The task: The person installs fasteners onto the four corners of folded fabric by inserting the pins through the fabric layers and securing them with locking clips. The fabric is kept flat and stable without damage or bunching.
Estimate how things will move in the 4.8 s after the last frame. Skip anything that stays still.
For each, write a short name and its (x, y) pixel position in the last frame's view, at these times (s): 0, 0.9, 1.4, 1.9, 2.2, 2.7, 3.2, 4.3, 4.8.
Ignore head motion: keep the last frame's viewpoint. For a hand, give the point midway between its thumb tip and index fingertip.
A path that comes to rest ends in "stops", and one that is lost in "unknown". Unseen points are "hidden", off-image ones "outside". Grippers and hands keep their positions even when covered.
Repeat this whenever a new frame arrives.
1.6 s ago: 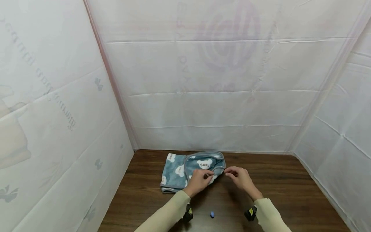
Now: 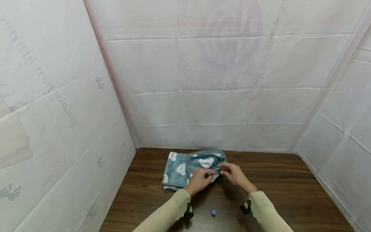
small blue locking clip: (214, 213) (214, 213) (214, 213) (214, 213) (214, 213) (214, 213) hidden (213, 201) (211, 185)
left hand: (211, 175) (211, 175) (210, 175) (211, 175) (211, 176) (210, 182) (214, 209) (210, 204) (208, 185)

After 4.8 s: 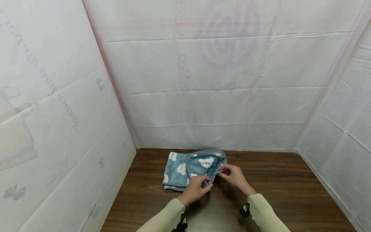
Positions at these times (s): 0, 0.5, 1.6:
small blue locking clip: (211, 184) (208, 171) (209, 169)
left hand: (208, 185) (205, 172) (207, 168)

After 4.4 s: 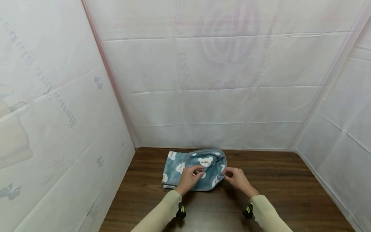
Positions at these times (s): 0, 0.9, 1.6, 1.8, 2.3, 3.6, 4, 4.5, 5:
small blue locking clip: (217, 176) (226, 184) (224, 184) (224, 184) (224, 184) (224, 184) hidden hidden hidden
left hand: (200, 171) (195, 172) (189, 162) (188, 157) (185, 160) (202, 165) (215, 184) (217, 191) (221, 195)
right hand: (220, 178) (227, 188) (230, 179) (232, 179) (233, 181) (235, 183) (235, 185) stops

